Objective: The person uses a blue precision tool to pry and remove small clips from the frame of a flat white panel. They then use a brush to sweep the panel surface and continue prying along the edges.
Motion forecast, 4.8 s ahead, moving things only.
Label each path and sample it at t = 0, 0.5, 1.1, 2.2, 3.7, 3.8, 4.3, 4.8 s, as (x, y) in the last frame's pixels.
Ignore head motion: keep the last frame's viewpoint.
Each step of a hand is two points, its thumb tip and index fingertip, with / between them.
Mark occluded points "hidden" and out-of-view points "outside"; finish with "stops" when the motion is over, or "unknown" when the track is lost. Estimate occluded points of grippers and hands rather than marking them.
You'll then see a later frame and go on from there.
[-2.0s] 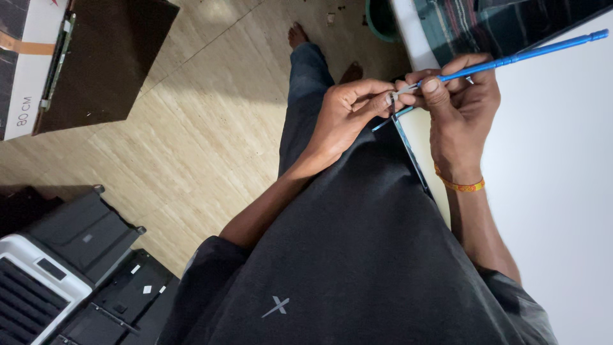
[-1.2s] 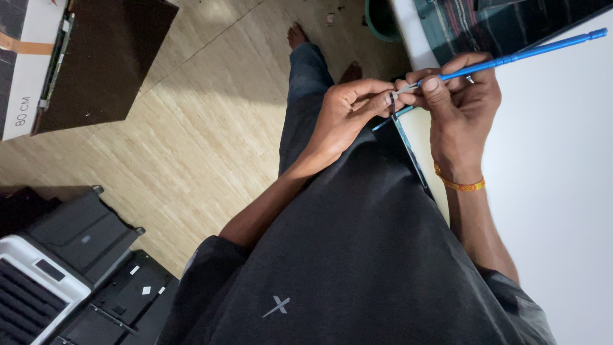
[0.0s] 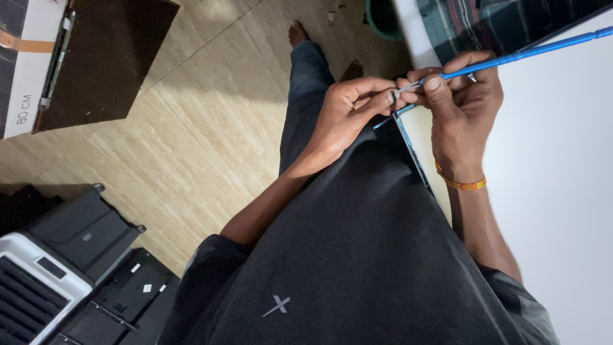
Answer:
blue precision craft knife: (506, 58) (504, 60) (503, 60) (486, 50) (436, 111) (439, 115) (456, 155) (455, 153)
left hand: (391, 95)/(401, 90) (391, 96)/(401, 91) (390, 95)/(399, 90) (390, 98)/(401, 92) (391, 99)/(402, 93) (390, 99)/(403, 91) (380, 96)/(394, 100) (368, 103)/(393, 98)
right hand: (430, 75)/(444, 73) (429, 74)/(444, 72) (422, 79)/(437, 79) (417, 88)/(430, 84) (393, 109)/(410, 98) (396, 114)/(414, 105) (421, 141)/(438, 144) (422, 139)/(438, 140)

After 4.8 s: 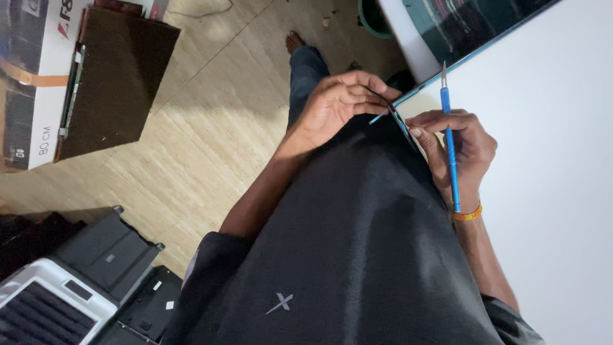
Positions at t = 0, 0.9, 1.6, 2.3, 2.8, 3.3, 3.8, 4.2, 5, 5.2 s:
blue precision craft knife: (449, 137) (416, 135) (378, 159) (372, 135) (370, 135) (366, 130) (370, 128) (374, 136) stops
thin black tape strip: (380, 97) hidden hidden (367, 97) (368, 100) (365, 101) (372, 99) (370, 100) stops
left hand: (356, 95)/(381, 88) (376, 111)/(387, 97) (381, 99)/(386, 91) (366, 94)/(367, 88) (361, 104)/(367, 93) (352, 100)/(367, 95) (355, 92)/(367, 93) (345, 113)/(362, 105) (344, 110)/(363, 96) (350, 108)/(366, 103)
right hand: (415, 126)/(430, 125) (393, 112)/(403, 112) (374, 131)/(386, 143) (374, 106)/(380, 125) (368, 110)/(376, 120) (363, 106)/(371, 118) (369, 108)/(375, 118) (372, 110)/(382, 122) (373, 114)/(381, 126) (375, 114)/(382, 129)

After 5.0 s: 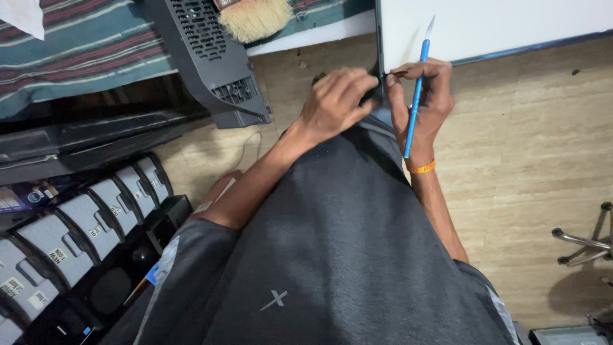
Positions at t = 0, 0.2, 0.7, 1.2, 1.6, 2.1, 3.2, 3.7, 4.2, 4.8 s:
blue precision craft knife: (419, 88) (421, 87) (416, 87) (412, 89) (411, 88) (410, 89) (406, 91) (422, 150) (396, 135) (393, 130)
left hand: (376, 101)/(372, 80) (377, 95)/(380, 81) (378, 58)/(376, 50) (379, 51)/(378, 44) (378, 89)/(382, 58) (374, 65)/(373, 56) (362, 76)/(365, 73) (356, 70)/(363, 77) stops
right hand: (395, 78)/(411, 76) (397, 75)/(414, 75) (393, 76)/(407, 76) (391, 77)/(406, 78) (389, 77)/(403, 79) (389, 76)/(402, 78) (387, 80)/(401, 80) (401, 119)/(402, 113) (379, 107)/(386, 108) (380, 104)/(385, 104)

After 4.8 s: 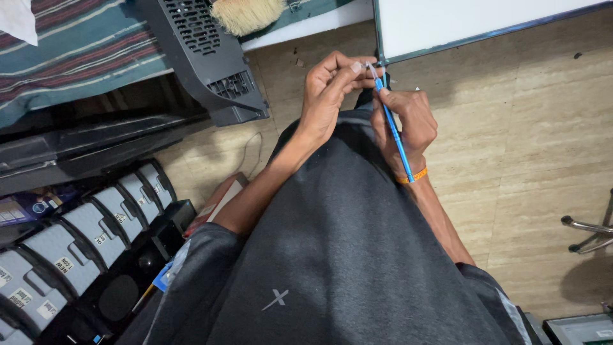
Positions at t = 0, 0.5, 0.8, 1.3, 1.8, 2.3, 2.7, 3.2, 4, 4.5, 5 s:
blue precision craft knife: (392, 124) (398, 127) (398, 127) (395, 125) (401, 123) (409, 126) (412, 127) (411, 126) outside (600, 20) (460, 57)
thin black tape strip: (372, 64) (370, 65) (371, 65) (371, 64) (374, 64) (376, 65) (377, 66) (377, 66) (385, 63) (356, 74) (331, 70)
left hand: (354, 64)/(361, 71) (354, 64)/(362, 71) (355, 63)/(363, 71) (354, 61)/(360, 74) (355, 62)/(363, 71) (359, 65)/(365, 73) (358, 64)/(364, 74) (360, 65)/(367, 72) (367, 64)/(372, 72) (338, 67)/(341, 78) (319, 61)/(326, 78)
right hand: (378, 97)/(383, 97) (385, 101)/(390, 101) (385, 102)/(389, 101) (383, 101)/(388, 101) (389, 97)/(396, 96) (394, 98)/(403, 95) (396, 98)/(403, 95) (393, 94)/(402, 93) (410, 29)/(427, 40) (568, 5)/outside (453, 80)/(483, 35)

